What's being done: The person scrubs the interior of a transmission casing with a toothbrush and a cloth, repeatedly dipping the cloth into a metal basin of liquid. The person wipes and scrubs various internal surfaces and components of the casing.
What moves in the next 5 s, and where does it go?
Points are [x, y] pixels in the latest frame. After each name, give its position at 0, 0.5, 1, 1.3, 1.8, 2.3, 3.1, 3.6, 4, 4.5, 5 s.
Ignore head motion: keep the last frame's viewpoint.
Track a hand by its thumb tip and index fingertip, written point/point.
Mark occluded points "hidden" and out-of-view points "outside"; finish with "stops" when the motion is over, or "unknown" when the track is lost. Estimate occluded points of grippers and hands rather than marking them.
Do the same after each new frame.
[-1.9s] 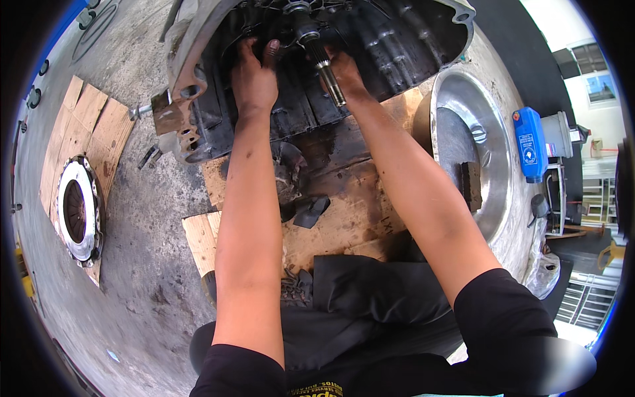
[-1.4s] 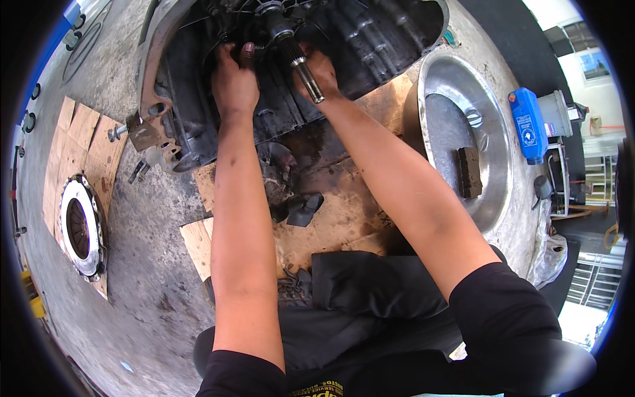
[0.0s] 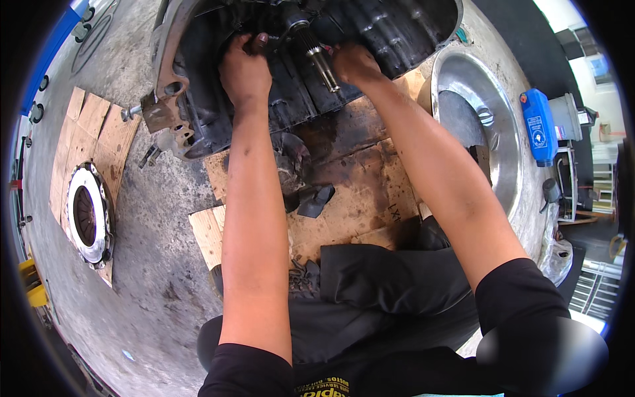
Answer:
red and white toothbrush: [326, 49] [367, 28] hidden hidden hidden hidden hidden hidden hidden hidden hidden
left hand: [265, 36]/[251, 37] [264, 37]/[251, 37] [276, 35]/[255, 30] [267, 42]/[260, 32] [265, 47]/[261, 27] [271, 53]/[259, 29] [267, 51]/[258, 29] [264, 53]/[259, 30] [263, 55]/[258, 30] [263, 55]/[256, 32] [268, 57]/[253, 34]
right hand: [331, 61]/[332, 58] [378, 37]/[380, 37] [287, 6]/outside [294, 6]/outside [327, 11]/outside outside outside outside outside outside [304, 1]/[307, 1]

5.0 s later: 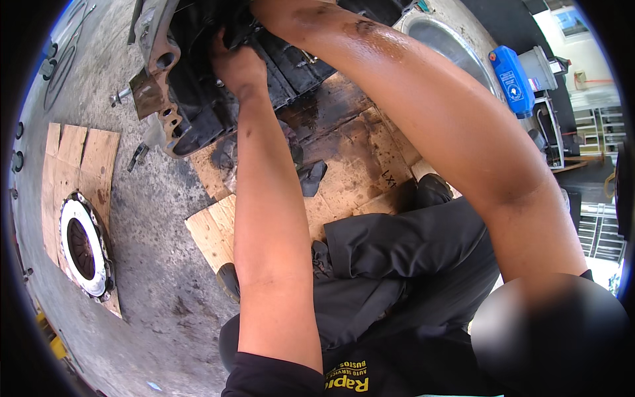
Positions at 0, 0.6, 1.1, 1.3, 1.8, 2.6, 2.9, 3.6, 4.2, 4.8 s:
left hand: [239, 49]/[221, 29] [239, 50]/[221, 29] [242, 52]/[222, 28] [243, 50]/[223, 27] [240, 49]/[218, 29] [237, 50]/[214, 30] [239, 50]/[216, 28] [237, 35]/[221, 30] [259, 12]/[235, 20] [277, 14]/[240, 30]
right hand: outside outside outside outside outside outside outside [279, 4]/outside [272, 6]/[275, 0] outside

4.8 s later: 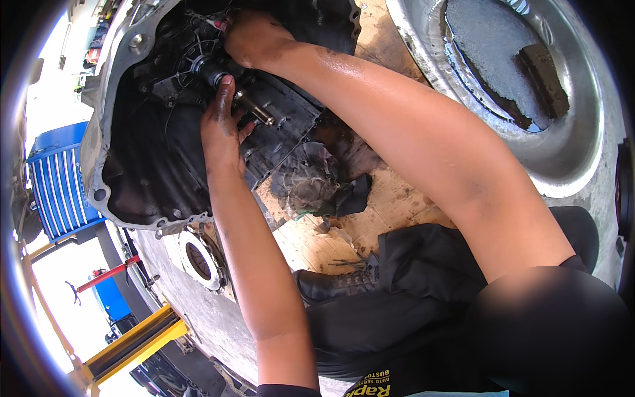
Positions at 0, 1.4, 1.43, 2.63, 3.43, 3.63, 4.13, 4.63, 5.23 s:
left hand: [229, 77]/[230, 88] [237, 77]/[225, 70] [237, 77]/[224, 71] [229, 80]/[237, 79] [237, 72]/[234, 73] [236, 72]/[239, 74] [233, 70]/[237, 71] [247, 70]/[244, 63] [244, 68]/[246, 60]
right hand: [229, 40]/[230, 27] [178, 19]/[179, 9] [178, 21]/[178, 10] [196, 44]/[194, 35] [178, 19]/[180, 9] [189, 11]/outside [187, 6]/outside outside outside

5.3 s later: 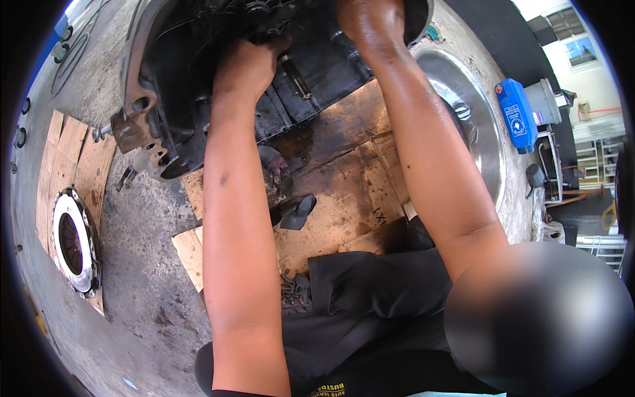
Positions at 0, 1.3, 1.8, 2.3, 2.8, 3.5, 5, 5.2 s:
red and white toothbrush: hidden hidden hidden hidden hidden [325, 56] [315, 134] [315, 134]
dark brown sponge-like cloth: [462, 163] [462, 163] [462, 163] [462, 163] [462, 163] [462, 163] [464, 168] [449, 156]
left hand: [287, 43]/[283, 39] [252, 55]/[255, 40] [261, 52]/[276, 44] [254, 48]/[252, 39] [271, 38]/[259, 27] [261, 110]/[238, 103] [252, 180]/[240, 161] [252, 178]/[239, 162]
right hand: outside [270, 6]/[268, 4] [228, 4]/outside [196, 9]/[205, 2] [193, 13]/[203, 6] [341, 72]/[326, 67] [449, 161]/[457, 137] [442, 167]/[449, 136]

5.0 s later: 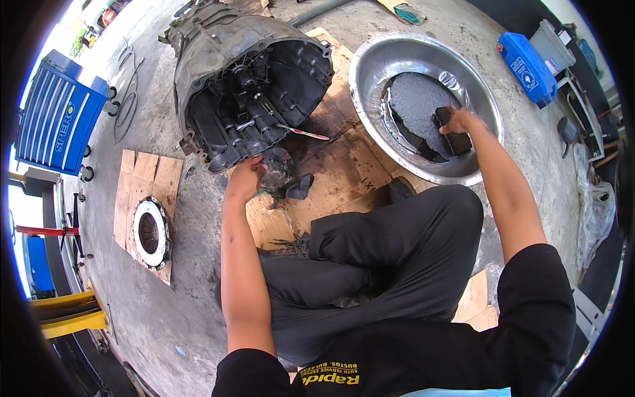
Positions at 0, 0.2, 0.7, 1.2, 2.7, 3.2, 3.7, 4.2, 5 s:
dark brown sponge-like cloth: [453, 131] [443, 125] [441, 107] [432, 104] [423, 94] [428, 95] [429, 97] [427, 95] [391, 97]
right hand: [441, 130]/[447, 105] [444, 137]/[444, 107] [436, 90]/[441, 90] [422, 92]/[430, 89] [422, 82]/[423, 80] [424, 79]/[425, 83] [429, 79]/[428, 82] [427, 74]/[428, 79] [425, 59]/[435, 50]

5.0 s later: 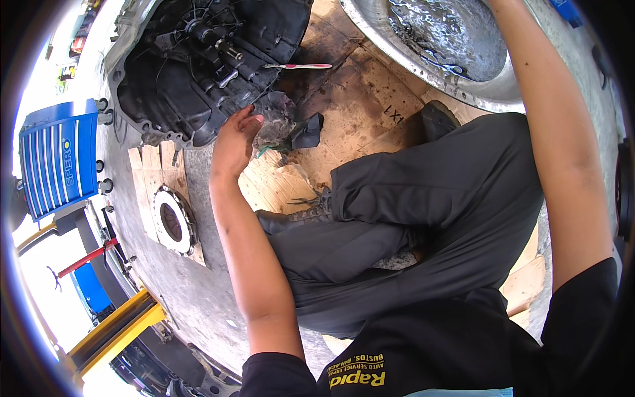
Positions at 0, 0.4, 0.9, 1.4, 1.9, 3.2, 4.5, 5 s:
dark brown sponge-like cloth: outside [354, 4] hidden hidden hidden hidden hidden hidden
left hand: [261, 120]/[251, 109] [233, 134]/[224, 120] [180, 146]/[179, 132] [175, 143]/[170, 134] [176, 139]/[167, 135] [170, 134]/[168, 134] stops
right hand: outside outside [185, 30]/[191, 21] [192, 30]/[198, 21] [210, 7]/[213, 0] [202, 8]/[201, 4] [183, 35]/[184, 27] [175, 36]/[176, 27]

